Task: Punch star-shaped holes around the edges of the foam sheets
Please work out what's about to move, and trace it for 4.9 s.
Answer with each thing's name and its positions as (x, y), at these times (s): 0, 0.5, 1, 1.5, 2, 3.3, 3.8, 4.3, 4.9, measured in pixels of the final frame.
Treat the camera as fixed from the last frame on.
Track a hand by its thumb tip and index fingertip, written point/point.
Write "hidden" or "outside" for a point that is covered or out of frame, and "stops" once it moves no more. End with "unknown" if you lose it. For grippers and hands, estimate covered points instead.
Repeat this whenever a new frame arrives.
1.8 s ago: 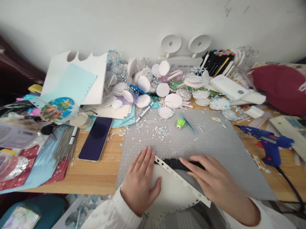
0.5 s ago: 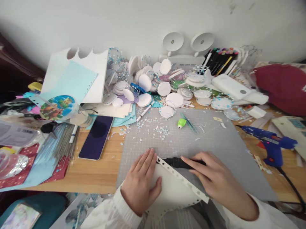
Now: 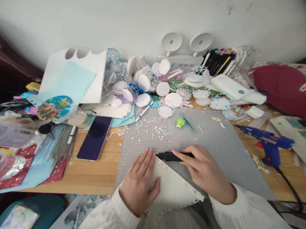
cream foam sheet with star holes: (168, 192) (166, 190) (164, 189) (165, 191) (164, 191) (162, 193) (162, 197) (173, 200) (170, 183)
black utility knife: (179, 156) (175, 154) (175, 154) (175, 153) (172, 154) (240, 151) stops
narrow perforated foam strip: (180, 179) (180, 179) (180, 179) (180, 179) (180, 179) hidden (161, 207) hidden hidden
left hand: (155, 177)/(157, 155) (156, 181)/(166, 170) (155, 181)/(167, 170) (156, 180)/(167, 169) (156, 180)/(166, 170) (155, 179)/(158, 181) (137, 197)/(136, 202) (112, 218)/(112, 195) (163, 162)/(156, 166)
right hand: (185, 160)/(172, 151) (183, 157)/(171, 149) (183, 157)/(171, 149) (182, 157)/(171, 149) (178, 158)/(167, 149) (190, 188)/(186, 175) (189, 184)/(193, 192) (197, 173)/(197, 180) (178, 127)/(178, 122)

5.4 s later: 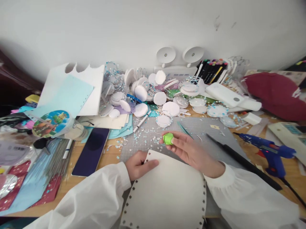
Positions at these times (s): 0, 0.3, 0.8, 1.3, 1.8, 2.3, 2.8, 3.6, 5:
cream foam sheet with star holes: (166, 193) (167, 195) (168, 199) (168, 197) (167, 196) (167, 199) (168, 201) (166, 203) (165, 190)
green craft punch: (168, 139) (166, 146) (167, 152) (165, 154) (164, 157) (163, 159) (164, 158) (159, 165) (164, 153)
left hand: (160, 161)/(151, 173) (160, 163)/(150, 172) (162, 164)/(148, 169) (162, 163)/(149, 169) (160, 163)/(148, 168) (160, 162)/(147, 168) (160, 171)/(154, 162) (166, 179)/(151, 166) (149, 153)/(143, 161)
right hand: (170, 139)/(163, 136) (164, 149)/(161, 146) (165, 160)/(160, 149) (163, 164)/(156, 147) (160, 169)/(153, 152) (160, 171)/(157, 158) (161, 165)/(158, 157) (158, 170)/(158, 168) (160, 161)/(157, 149)

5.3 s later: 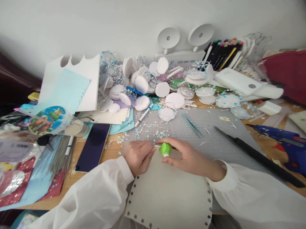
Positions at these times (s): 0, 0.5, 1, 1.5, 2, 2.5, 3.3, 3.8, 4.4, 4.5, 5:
cream foam sheet with star holes: (170, 190) (168, 190) (169, 189) (169, 189) (170, 188) (168, 181) (166, 178) (165, 177) (166, 178) (166, 179) (167, 187)
green craft punch: (165, 149) (168, 147) (175, 142) (181, 139) (179, 139) (173, 138) (164, 147) stops
left hand: (153, 149)/(149, 158) (156, 150)/(160, 148) (157, 153)/(162, 151) (157, 154)/(163, 153) (157, 154)/(162, 154) (155, 144)/(154, 148) (154, 145)/(156, 148) (153, 145)/(156, 147) stops
right hand: (162, 160)/(157, 142) (166, 154)/(162, 146) (166, 146)/(169, 143) (168, 139)/(173, 139) (168, 138)/(170, 137) (167, 146)/(168, 137) (160, 156)/(159, 145) (161, 157)/(159, 146) stops

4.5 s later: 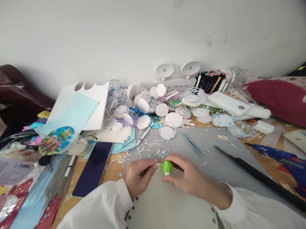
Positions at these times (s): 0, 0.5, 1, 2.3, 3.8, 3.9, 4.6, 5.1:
cream foam sheet with star holes: (171, 206) (172, 217) (174, 219) (172, 228) (171, 226) (171, 227) outside outside
green craft punch: (167, 167) (168, 168) (169, 169) (164, 174) stops
left hand: (156, 166)/(159, 168) (157, 166)/(159, 166) (159, 167)/(160, 169) (122, 158)/(112, 149) unknown
right hand: (164, 178)/(164, 168) (165, 178)/(164, 167) (166, 176)/(165, 169) (162, 184)/(160, 174) (162, 180)/(159, 173) stops

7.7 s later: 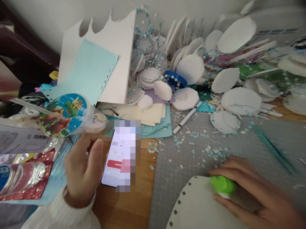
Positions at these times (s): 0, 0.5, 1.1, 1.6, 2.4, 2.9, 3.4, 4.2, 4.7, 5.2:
green craft punch: (227, 189) (227, 189) (232, 191) (258, 201) (250, 204) (251, 199) (248, 204) (231, 190) (236, 199) (232, 197)
teal tweezers: (274, 149) (274, 149) (274, 149) (274, 149) (274, 149) (274, 149) (274, 149) (273, 146) outside (286, 199)
left hand: (92, 145)/(97, 155) (135, 145)/(112, 138) (165, 157)/(145, 141) (241, 199)/(216, 205) (238, 208)/(220, 221) (226, 199)/(217, 211) (247, 226)/(248, 202) (229, 199)/(238, 181) (238, 212)/(240, 192) (236, 207)/(233, 189)

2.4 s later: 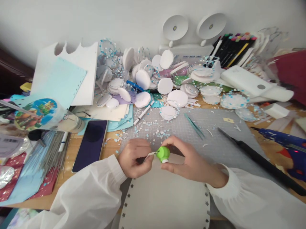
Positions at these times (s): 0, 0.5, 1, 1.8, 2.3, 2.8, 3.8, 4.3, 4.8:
cream foam sheet with star holes: (165, 198) (164, 197) (163, 193) (164, 183) (164, 189) (163, 192) stops
teal tweezers: (195, 127) (195, 127) (195, 127) (193, 126) (204, 117) (185, 149) (189, 147) (184, 157) (185, 156)
left hand: (154, 155)/(144, 165) (154, 156)/(148, 163) (159, 165)/(163, 153) (159, 158)/(162, 145) (162, 163)/(163, 151) stops
right hand: (161, 165)/(163, 150) (161, 160)/(161, 147) (161, 161)/(165, 152) (190, 126)/(192, 122) (197, 123)/(196, 120) (174, 156)/(177, 150) (177, 152)/(181, 149) (172, 159)/(174, 157) (175, 159)/(176, 156)

